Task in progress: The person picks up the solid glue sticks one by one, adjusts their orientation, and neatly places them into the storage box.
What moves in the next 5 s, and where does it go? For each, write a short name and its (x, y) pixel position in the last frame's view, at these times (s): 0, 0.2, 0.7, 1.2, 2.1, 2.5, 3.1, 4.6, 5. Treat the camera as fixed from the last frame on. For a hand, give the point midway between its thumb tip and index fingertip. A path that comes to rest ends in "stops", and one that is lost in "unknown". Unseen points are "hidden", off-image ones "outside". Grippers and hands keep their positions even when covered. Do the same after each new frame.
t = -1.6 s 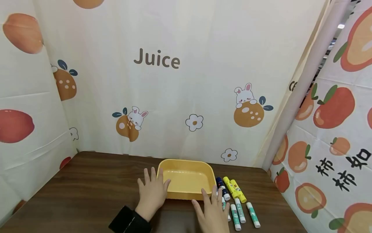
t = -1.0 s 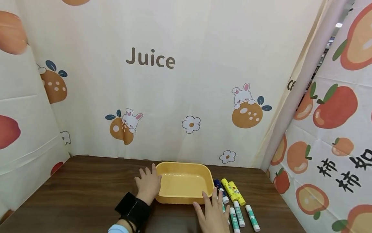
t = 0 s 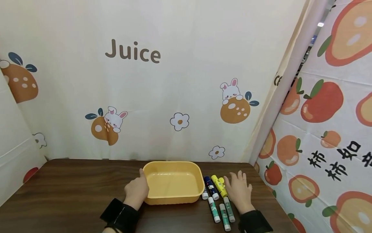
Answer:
yellow glue stick: (224, 185) (224, 185) (225, 187) (226, 184) (198, 179) (193, 181) hidden (193, 185) (193, 185)
right hand: (229, 177) (229, 178) (226, 189) (226, 184) (197, 179) (193, 181) (190, 184) (220, 188) (217, 189)

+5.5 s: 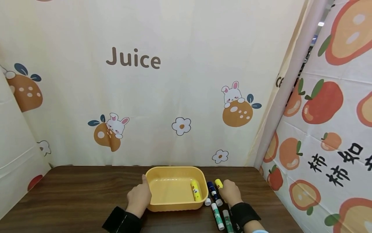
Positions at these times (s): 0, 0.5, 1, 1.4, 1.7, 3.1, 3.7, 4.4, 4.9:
yellow glue stick: (221, 188) (211, 180) (197, 180) (190, 186) (187, 188) (188, 189) stops
right hand: (223, 192) (214, 184) (200, 185) (191, 189) (188, 190) (190, 194) (193, 187) (209, 181) (214, 185)

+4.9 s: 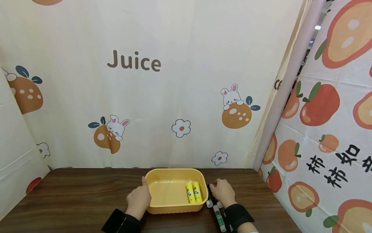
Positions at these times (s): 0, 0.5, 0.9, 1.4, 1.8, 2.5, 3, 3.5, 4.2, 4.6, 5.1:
dark blue glue stick: (214, 195) (213, 192) (213, 192) (213, 192) (215, 191) (214, 185) (205, 185) (194, 185) (181, 192) stops
right hand: (213, 187) (211, 191) (214, 193) (214, 193) (216, 192) (213, 183) (204, 182) (192, 187) (180, 194) stops

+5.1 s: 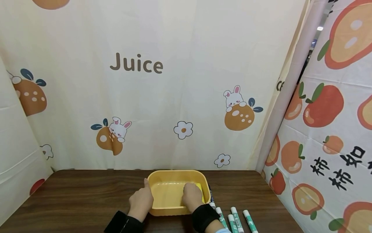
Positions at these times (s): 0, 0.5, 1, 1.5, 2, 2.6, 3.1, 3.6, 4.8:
dark blue glue stick: (212, 197) (212, 197) (212, 197) (212, 197) (212, 197) (212, 195) (214, 191) (215, 185) (186, 192)
right hand: (186, 198) (188, 196) (202, 177) (213, 182) (211, 191) (210, 192) (213, 188) (215, 182) (184, 192)

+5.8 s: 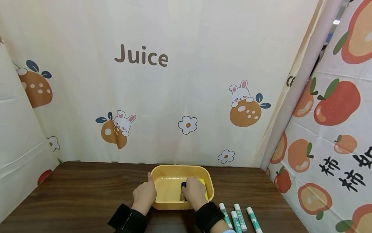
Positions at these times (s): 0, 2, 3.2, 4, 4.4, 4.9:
green and white glue stick: (254, 220) hidden (188, 189) (177, 194) (179, 195) (171, 195)

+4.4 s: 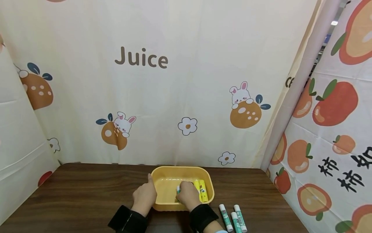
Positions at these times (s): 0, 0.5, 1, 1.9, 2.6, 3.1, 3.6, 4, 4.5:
green and white glue stick: (178, 194) (169, 194) stops
green and white glue stick: (240, 218) (240, 218) (240, 218) (241, 217) (225, 192) (199, 186) (182, 191) (177, 193) (175, 193)
right hand: (179, 197) (188, 190) (232, 197) (240, 216) (225, 191) (198, 186) (182, 193) (178, 197) (186, 192)

